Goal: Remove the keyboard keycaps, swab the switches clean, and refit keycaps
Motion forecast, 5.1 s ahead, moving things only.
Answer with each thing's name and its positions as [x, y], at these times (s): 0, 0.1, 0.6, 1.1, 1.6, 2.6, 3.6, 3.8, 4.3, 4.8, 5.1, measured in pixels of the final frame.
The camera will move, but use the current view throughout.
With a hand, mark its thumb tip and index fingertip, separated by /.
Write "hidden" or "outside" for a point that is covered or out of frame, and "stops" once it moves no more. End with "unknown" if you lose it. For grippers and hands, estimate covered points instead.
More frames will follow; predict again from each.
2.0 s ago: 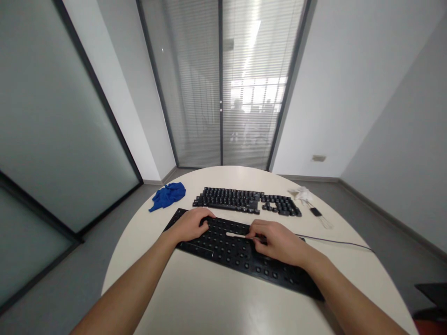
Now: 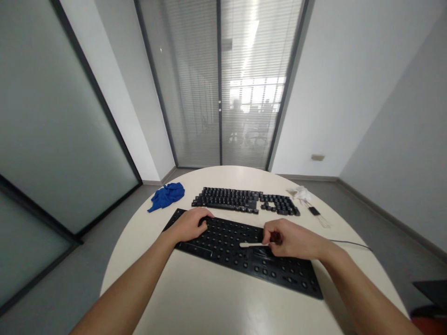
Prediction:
white cleaning swab: [251, 245] [250, 245] [242, 244] [235, 241] [228, 239] [230, 246] [234, 253] [230, 255] [234, 254] [243, 257] [247, 259]
right hand: [276, 249]/[267, 248] [275, 248]/[266, 247] [268, 248]/[259, 248] [258, 246]/[250, 249] [247, 245]/[238, 247] [256, 252]/[248, 258] [262, 259]/[253, 260] [255, 260]/[242, 264] [258, 261]/[243, 262] [270, 263]/[250, 262] [275, 264]/[256, 263]

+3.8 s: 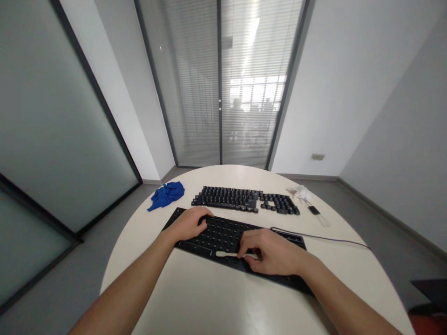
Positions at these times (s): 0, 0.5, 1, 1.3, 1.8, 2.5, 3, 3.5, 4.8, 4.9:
white cleaning swab: [228, 255] [232, 254] [241, 257] [245, 258] [252, 260] [247, 251] [248, 250] [247, 230] [242, 224] [241, 223]
black keyboard base without keycaps: [233, 248] [232, 247] [231, 248] [232, 248] [231, 248] [231, 248] [231, 247] [221, 245] [209, 241] [209, 242]
left hand: [203, 222]/[214, 218] [203, 221]/[214, 218] [203, 222]/[213, 218] [203, 222]/[213, 218] [203, 222]/[213, 218] [203, 222]/[213, 218] [220, 234]/[225, 219] [217, 247]/[224, 229] [214, 237]/[225, 221] [217, 236]/[226, 220]
right hand: [253, 260]/[240, 263] [256, 260]/[241, 261] [267, 262]/[247, 261] [272, 263]/[253, 262] [278, 263]/[261, 264] [272, 253]/[253, 254] [273, 253]/[256, 254] [265, 234]/[253, 232] [256, 230]/[246, 228] [256, 229]/[246, 227]

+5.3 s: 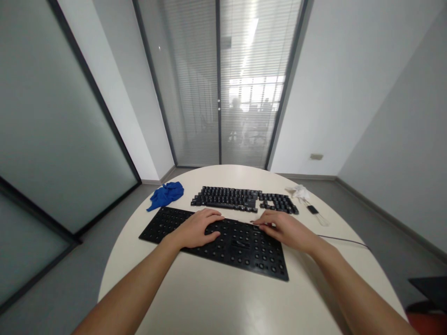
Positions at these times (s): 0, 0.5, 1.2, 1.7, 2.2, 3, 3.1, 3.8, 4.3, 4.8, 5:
white cleaning swab: [245, 221] [248, 224] [254, 222] [253, 226] [254, 225] [253, 226] [253, 226] [254, 231] [254, 231] [247, 228] [247, 229]
right hand: [262, 226]/[252, 226] [263, 228]/[253, 229] [270, 228]/[262, 228] [270, 231]/[263, 233] [271, 231]/[264, 231] [269, 231]/[263, 232] [270, 231]/[262, 230] [272, 236]/[264, 237] [273, 235]/[264, 237] [266, 232]/[257, 231] [264, 233]/[256, 237]

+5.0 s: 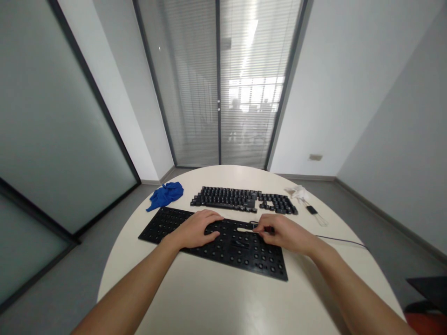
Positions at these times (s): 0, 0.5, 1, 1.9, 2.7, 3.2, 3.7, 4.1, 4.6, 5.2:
white cleaning swab: [247, 230] [243, 228] [242, 229] [246, 235] [251, 237] [252, 237] [246, 234] [246, 249] [244, 248] [239, 254]
right hand: [264, 234]/[256, 237] [259, 232]/[250, 233] [258, 232]/[249, 234] [265, 237]/[256, 240] [272, 239]/[262, 242] [271, 239]/[263, 240] [264, 237]/[254, 239] [268, 251]/[258, 254] [266, 250]/[254, 252] [261, 256]/[250, 259]

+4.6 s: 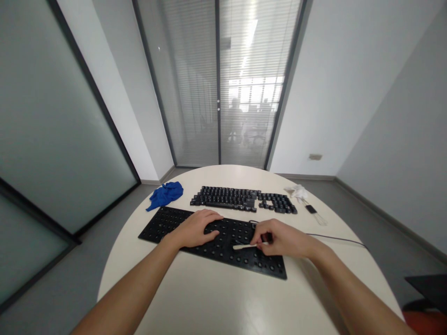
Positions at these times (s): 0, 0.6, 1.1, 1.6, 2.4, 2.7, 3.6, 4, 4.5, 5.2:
white cleaning swab: [244, 247] [238, 253] [243, 255] [246, 255] [253, 260] [253, 258] [249, 225] [249, 227] [250, 226] [255, 227]
black keyboard base without keycaps: [210, 239] [210, 239] [209, 240] [209, 239] [208, 239] [209, 240] [200, 236] stops
right hand: [265, 249]/[253, 250] [261, 254]/[249, 258] [269, 256]/[255, 259] [269, 256]/[256, 259] [272, 259]/[262, 261] [272, 255]/[261, 257] [262, 228]/[256, 229] [262, 230]/[256, 232] [264, 230]/[257, 232] [273, 231]/[265, 232]

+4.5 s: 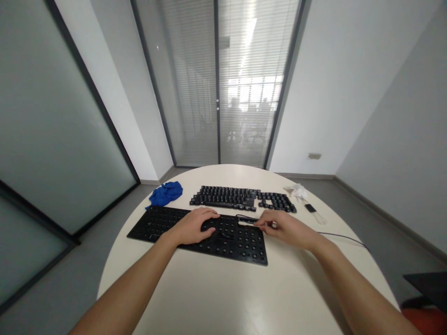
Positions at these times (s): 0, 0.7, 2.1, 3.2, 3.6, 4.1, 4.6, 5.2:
white cleaning swab: [247, 223] [253, 224] [263, 226] [253, 231] [247, 230] [247, 230] [257, 232] [258, 232]
right hand: [261, 228]/[255, 229] [270, 229]/[262, 230] [279, 233]/[272, 232] [270, 236]/[263, 236] [263, 233]/[255, 234] [264, 234]/[257, 236] [275, 235]/[267, 235] [277, 236]/[269, 236]

